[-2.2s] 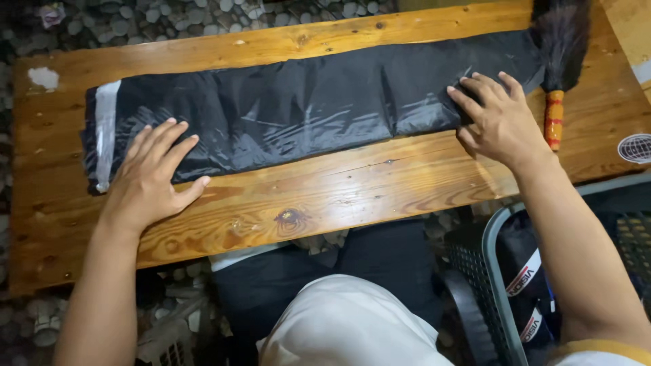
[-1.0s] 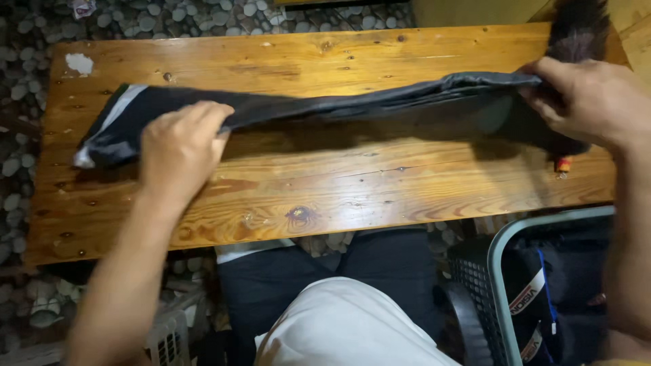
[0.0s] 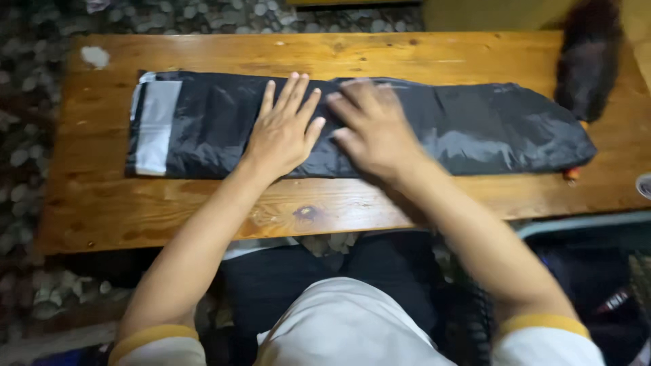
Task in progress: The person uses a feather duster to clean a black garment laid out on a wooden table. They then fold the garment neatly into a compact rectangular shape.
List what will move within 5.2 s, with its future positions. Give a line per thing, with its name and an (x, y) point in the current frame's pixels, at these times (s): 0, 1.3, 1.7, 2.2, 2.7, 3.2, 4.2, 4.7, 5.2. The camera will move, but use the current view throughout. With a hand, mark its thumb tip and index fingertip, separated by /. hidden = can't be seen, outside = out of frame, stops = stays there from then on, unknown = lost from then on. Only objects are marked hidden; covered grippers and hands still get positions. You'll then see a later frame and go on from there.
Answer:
black garment with silver stripe: (351, 127) (353, 125) (353, 125) (353, 125) (353, 125) (353, 125) (353, 125) (353, 125) (337, 123)
left hand: (322, 120)/(318, 93) (220, 120)/(200, 92) (221, 120)/(201, 92) (361, 117)/(352, 80) (388, 119)/(384, 89) (425, 115)/(412, 81) (240, 137)/(216, 110) (140, 170)/(117, 176) (178, 151)/(153, 144)
right hand: (337, 135)/(330, 99) (502, 97)/(502, 81) (571, 80)/(569, 71) (412, 115)/(413, 84) (466, 110)/(476, 83) (480, 108)/(485, 87) (601, 103)/(590, 112) (260, 148)/(258, 118) (192, 150)/(191, 119)

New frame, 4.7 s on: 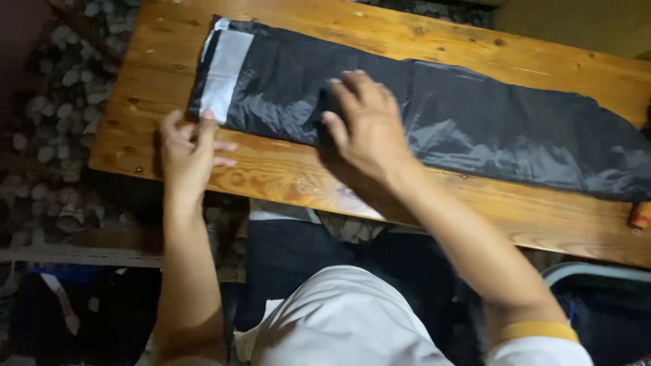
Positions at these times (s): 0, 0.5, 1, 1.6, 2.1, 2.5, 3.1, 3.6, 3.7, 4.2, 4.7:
black garment with silver stripe: (417, 117) (406, 111) (409, 109) (412, 110) (430, 114) (431, 113) (430, 115) (439, 114) (441, 114) stops
left hand: (209, 111)/(181, 112) (246, 101)/(223, 89) (254, 94)/(226, 84) (261, 106)/(237, 79) (275, 112)/(290, 84) (267, 130)/(268, 96) (269, 128)/(277, 114) (267, 136)/(280, 106) (272, 132)/(281, 111) (278, 35)/(277, 42) (288, 39)/(273, 26)
right hand: (329, 117)/(335, 85) (259, 103)/(265, 71) (271, 82)/(270, 54) (274, 73)/(275, 52) (269, 19)/(312, 23) (305, 55)/(308, 45) (267, 63)/(264, 23) (280, 80)/(283, 49) (279, 78)/(283, 48) (297, 86)/(298, 58) (291, 99)/(341, 72)

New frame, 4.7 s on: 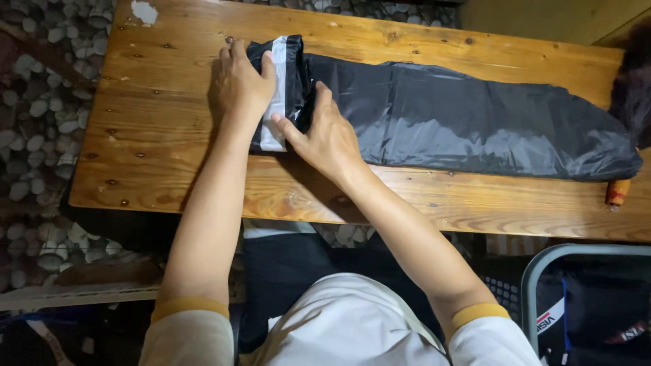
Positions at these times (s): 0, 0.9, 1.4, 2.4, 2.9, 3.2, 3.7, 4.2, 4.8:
black garment with silver stripe: (427, 117) (430, 118) (433, 119) (390, 114) (408, 117) stops
feather duster with orange handle: (633, 107) (633, 107) (633, 107) (633, 107) (638, 107) (597, 113) (432, 134) (322, 145) (260, 157)
left hand: (266, 56)/(249, 44) (262, 41)/(249, 52) (294, 63)/(266, 36) (187, 92)/(145, 71) (270, 101)/(252, 68) (266, 103)/(253, 73) (251, 91)/(244, 65) (223, 74)/(221, 52) (216, 76)/(193, 44)
right hand: (276, 117)/(323, 84) (287, 124)/(318, 80) (298, 113)/(327, 78) (615, 105)/(641, 95) (612, 144)/(625, 148) unknown

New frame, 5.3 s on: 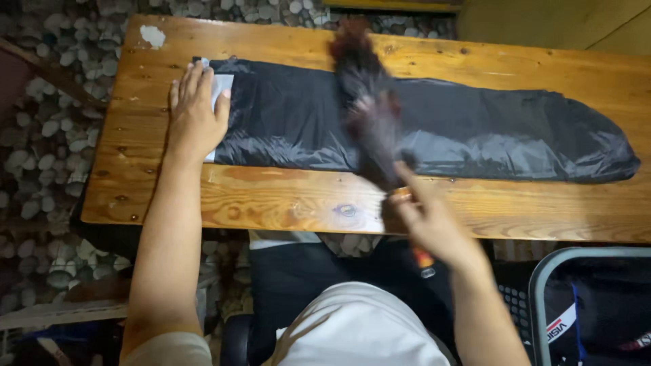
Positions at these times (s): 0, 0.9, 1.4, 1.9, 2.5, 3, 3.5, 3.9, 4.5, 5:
feather duster with orange handle: (376, 132) (581, 111) outside stops
left hand: (223, 92)/(211, 70) (275, 79)/(264, 55) (410, 112)/(400, 77) (407, 116)/(396, 83) (407, 117)/(396, 83) (410, 112)/(396, 78) (411, 114)/(397, 80) (408, 116)/(397, 83) (304, 89)/(293, 64) (267, 78)/(258, 58)

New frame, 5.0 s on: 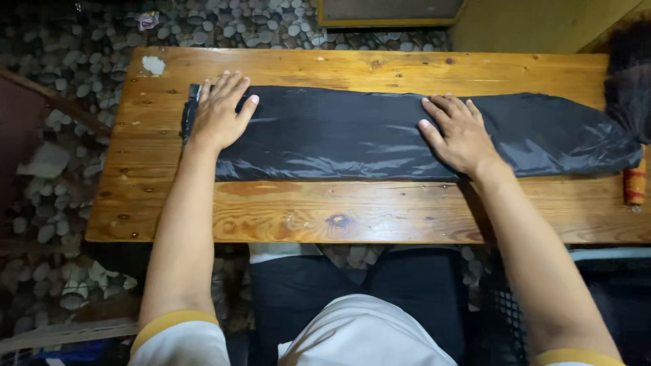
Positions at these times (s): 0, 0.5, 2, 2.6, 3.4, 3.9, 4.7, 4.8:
left hand: (256, 100)/(249, 82) (256, 99)/(250, 80) (475, 139)/(469, 108) (483, 134)/(472, 103) (481, 134)/(470, 104) (484, 133)/(472, 103) (473, 140)/(470, 107) (469, 141)/(469, 110)
right hand: (421, 124)/(422, 103) (508, 115)/(514, 95) (477, 136)/(481, 110) (562, 130)/(573, 111) (490, 130)/(495, 106) (539, 125)/(546, 103) (489, 133)/(492, 94) (478, 135)/(487, 96)

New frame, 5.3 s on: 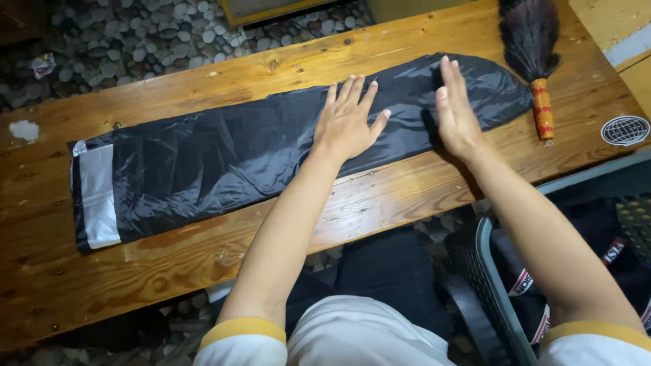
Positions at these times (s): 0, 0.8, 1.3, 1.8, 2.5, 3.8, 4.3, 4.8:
left hand: (388, 112)/(374, 81) (387, 113)/(371, 81) (307, 151)/(287, 116) (172, 157)/(152, 132) (149, 163)/(133, 137) (145, 163)/(132, 140) (120, 159)/(108, 131) (69, 214)/(37, 224)
right hand: (442, 90)/(445, 60) (400, 100)/(401, 73) (399, 101)/(402, 76) (403, 100)/(403, 75) (446, 86)/(450, 62) (156, 186)/(152, 154) (145, 193)/(139, 161) (147, 192)/(140, 163)

